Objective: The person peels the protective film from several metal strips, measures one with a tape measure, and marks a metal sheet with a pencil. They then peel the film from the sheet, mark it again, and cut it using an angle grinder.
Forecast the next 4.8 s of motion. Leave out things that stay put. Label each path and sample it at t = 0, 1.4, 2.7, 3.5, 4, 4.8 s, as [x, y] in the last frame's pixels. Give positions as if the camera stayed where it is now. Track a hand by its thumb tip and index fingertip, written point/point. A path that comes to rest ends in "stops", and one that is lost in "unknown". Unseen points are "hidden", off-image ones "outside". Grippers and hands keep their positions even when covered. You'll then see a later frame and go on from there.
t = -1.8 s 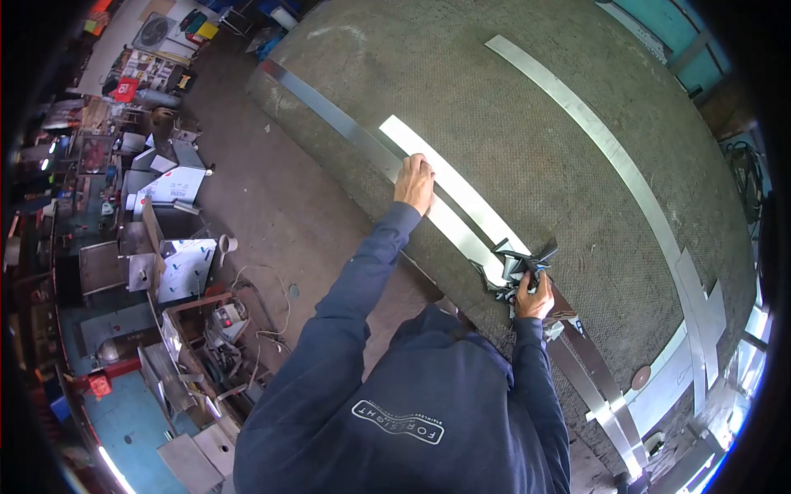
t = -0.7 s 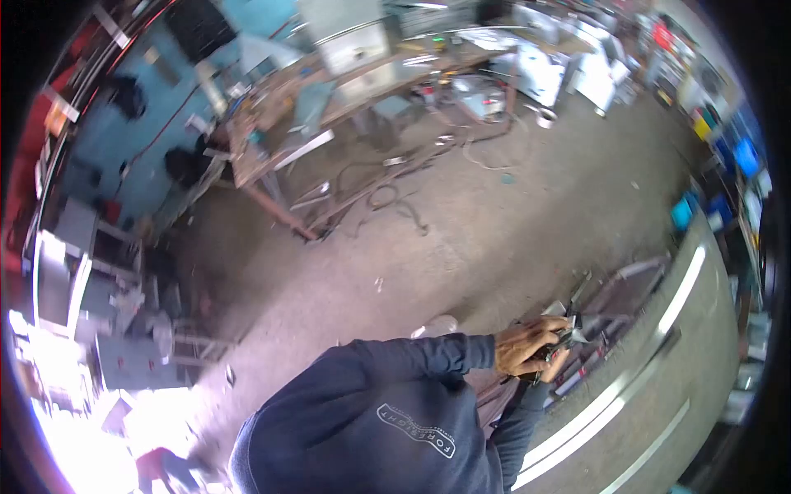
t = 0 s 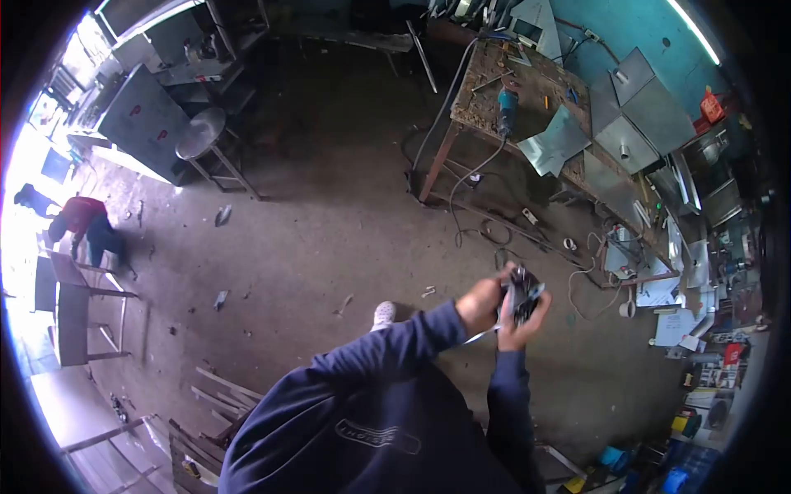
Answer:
crumpled bundle of protective film: [520, 294] [612, 217] [584, 219] [636, 186] [654, 129] hidden
rectangular steel sheet: [562, 136] [562, 136] [547, 160] [582, 147] [606, 135] [591, 106]
left hand: [510, 266]/[531, 280] [613, 199]/[605, 197] [558, 160]/[551, 167] [591, 123]/[593, 132] [644, 103]/[640, 93] [611, 62]/[614, 54]
right hand: [509, 289]/[535, 279] [614, 214]/[614, 218] [576, 194]/[571, 206] [631, 165]/[629, 168] [645, 114]/[648, 121] [617, 73]/[618, 71]

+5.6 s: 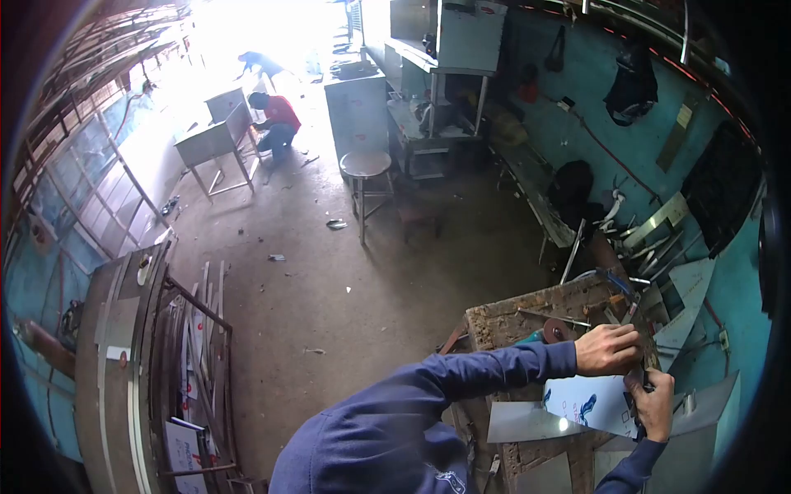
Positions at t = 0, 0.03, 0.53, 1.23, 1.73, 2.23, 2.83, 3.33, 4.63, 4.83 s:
crumpled bundle of protective film: hidden hidden [628, 476] [638, 476] [647, 470] outside outside outside outside outside
rectangular steel sheet: [593, 403] [594, 405] [626, 439] [631, 431] [627, 434] [608, 445] [605, 449] [608, 452] outside outside
white and black protective film piece: hidden hidden hidden [615, 420] [569, 421] [589, 415] [564, 430] [560, 434] [558, 452] [557, 442]
left hand: [623, 362]/[634, 348] [624, 363]/[634, 348] [625, 427]/[645, 411] [606, 457]/[635, 458] [518, 434]/[531, 437] [528, 412]/[531, 400] [571, 448]/[563, 453] [562, 455]/[560, 451] [553, 475]/[559, 465] [566, 439]/[570, 429]
right hand: [630, 375]/[641, 378] [632, 376]/[642, 380] [656, 415]/[643, 434] [651, 421]/[647, 435] [651, 426]/[654, 435] [633, 461]/[628, 471] outside outside outside outside

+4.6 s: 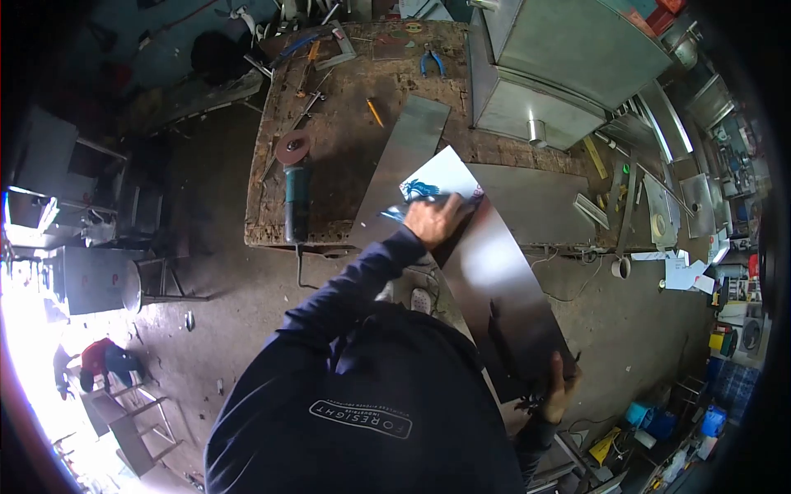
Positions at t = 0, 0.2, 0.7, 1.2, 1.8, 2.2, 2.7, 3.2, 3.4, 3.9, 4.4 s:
crumpled bundle of protective film: [531, 398] [543, 406] [542, 384] [451, 234] [432, 282] [494, 329] [460, 259] [431, 183] [429, 186] [418, 187] [417, 188]
rectangular steel sheet: [492, 272] [488, 282] [449, 268] [409, 162] [321, 154] stops
rectangular steel sheet: [400, 163] [400, 163] [400, 163] [400, 163] [400, 163] [400, 172] [326, 207] [337, 147] [346, 131] [355, 120] [366, 121]
white and black protective film piece: [433, 191] [416, 191] [271, 160] [233, 283] [422, 277] hidden hidden hidden hidden hidden hidden
left hand: [464, 205]/[453, 195] [416, 178]/[404, 170] [224, 148]/[214, 153] [197, 254]/[203, 263] [414, 281]/[411, 263] [391, 250]/[388, 226] [314, 180]/[327, 161] [411, 137]/[405, 83] [410, 136]/[417, 106] [421, 125]/[332, 39] [428, 129]/[357, 72]
right hand: [556, 354]/[557, 352] [567, 367]/[565, 366] [574, 352]/[572, 338] [466, 203]/[448, 195] [448, 264]/[429, 274] [514, 303]/[492, 311] [447, 251]/[475, 188] [410, 145]/[427, 149] [414, 148]/[428, 148] [399, 150]/[421, 151] [404, 149]/[431, 155]

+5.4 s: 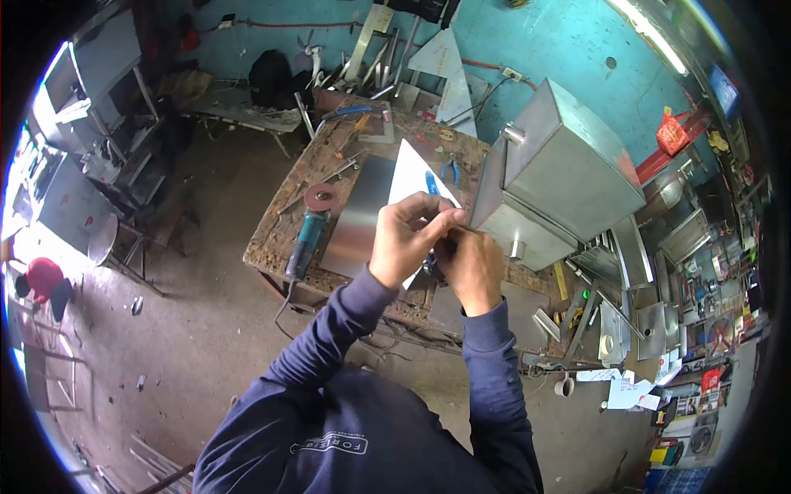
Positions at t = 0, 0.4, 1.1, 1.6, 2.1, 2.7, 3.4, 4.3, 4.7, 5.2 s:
crumpled bundle of protective film: [435, 263] [440, 266] [456, 260] [454, 266] [474, 294] [472, 261] [503, 295] [579, 354] [558, 349] [437, 415]
rectangular steel sheet: [420, 191] [418, 190] [442, 191] [453, 190] [441, 203] [446, 201] [473, 234] [504, 292] [475, 336] [379, 405]
white and black protective film piece: hidden hidden hidden [461, 207] [469, 216] [470, 211] [505, 259] [380, 271] [356, 323] [320, 402]
left hand: [457, 212]/[452, 213] [439, 204]/[435, 208] [465, 215]/[460, 195] [465, 210]/[454, 185] [471, 227]/[469, 210] [462, 199]/[457, 190] [510, 242]/[489, 244] [331, 197]/[318, 192] [512, 429]/[618, 298] [418, 387]/[402, 360]
right hand: [440, 229]/[443, 231] [441, 230]/[449, 235] [451, 233]/[465, 240] [457, 237]/[467, 243] [462, 262]/[488, 270] [491, 216]/[501, 238] [486, 278]/[519, 285] [606, 335]/[603, 333] [580, 329]/[584, 327] [432, 381]/[452, 381]

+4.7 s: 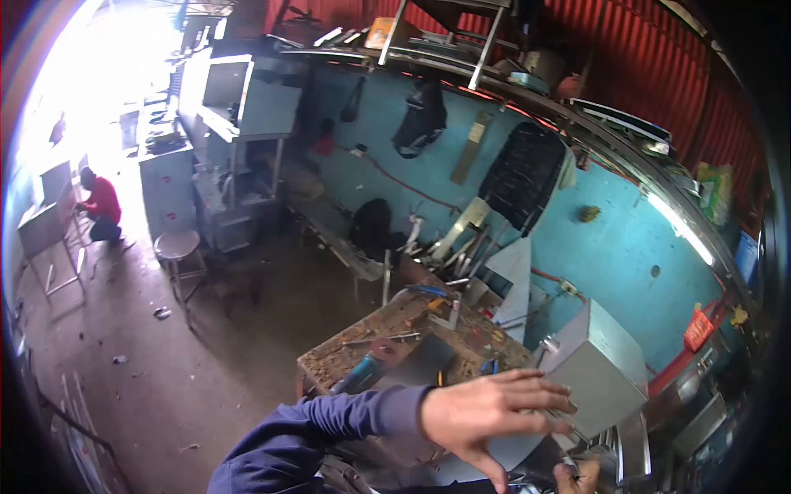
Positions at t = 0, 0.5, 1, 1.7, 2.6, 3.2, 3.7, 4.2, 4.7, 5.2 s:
crumpled bundle of protective film: [534, 482] outside outside outside outside outside outside outside outside outside
rectangular steel sheet: [476, 467] outside outside outside outside outside outside outside outside outside
white and black protective film piece: [379, 445] [324, 482] outside outside outside outside outside outside outside outside
left hand: [497, 487]/[565, 418] [423, 488]/[417, 470] outside/[321, 485] outside outside/[315, 488] outside outside outside outside outside
right hand: [552, 467]/[557, 470] [435, 487]/outside outside outside outside outside outside outside outside outside

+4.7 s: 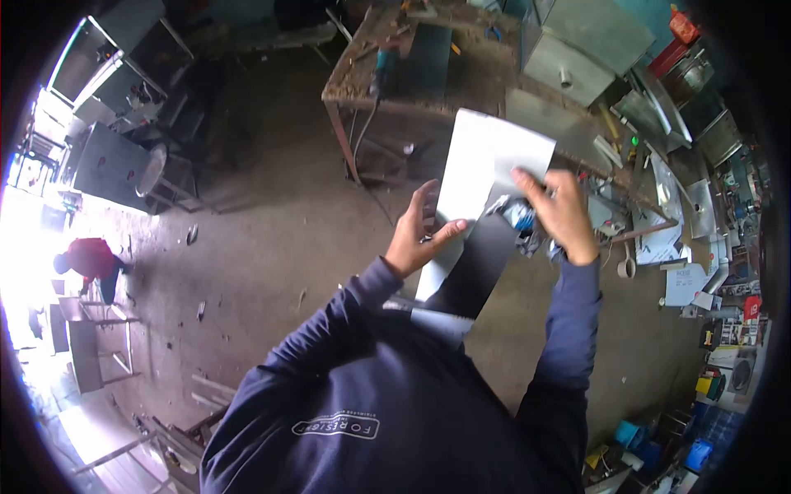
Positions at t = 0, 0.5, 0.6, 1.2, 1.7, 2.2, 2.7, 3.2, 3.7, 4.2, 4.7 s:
crumpled bundle of protective film: [524, 225] [535, 218] [553, 231] [615, 254] [500, 153] [522, 31] outside hidden hidden hidden hidden
rectangular steel sheet: [480, 216] [480, 245] [487, 257] [565, 181] [432, 8] outside outside [453, 1] [459, 2] [481, 6] [492, 7]
white and black protective film piece: [451, 222] [447, 269] [451, 274] [575, 147] outside outside outside [408, 4] [414, 11] [437, 14] [447, 15]
left hand: [464, 230]/[435, 186] [410, 323]/[407, 316] [385, 327]/[388, 326] [295, 245]/[278, 215] [403, 7]/[398, 3] [473, 7]/outside [476, 29]/outside [471, 41]/[438, 1] [478, 40]/outside [492, 46]/[461, 4] [498, 49]/[472, 4]
right hand: [519, 171]/[526, 180] [526, 172]/[537, 176] [552, 187]/[556, 192] [652, 229]/[637, 212] [517, 120]/[502, 126] [515, 9]/[514, 8] outside outside outside outside outside

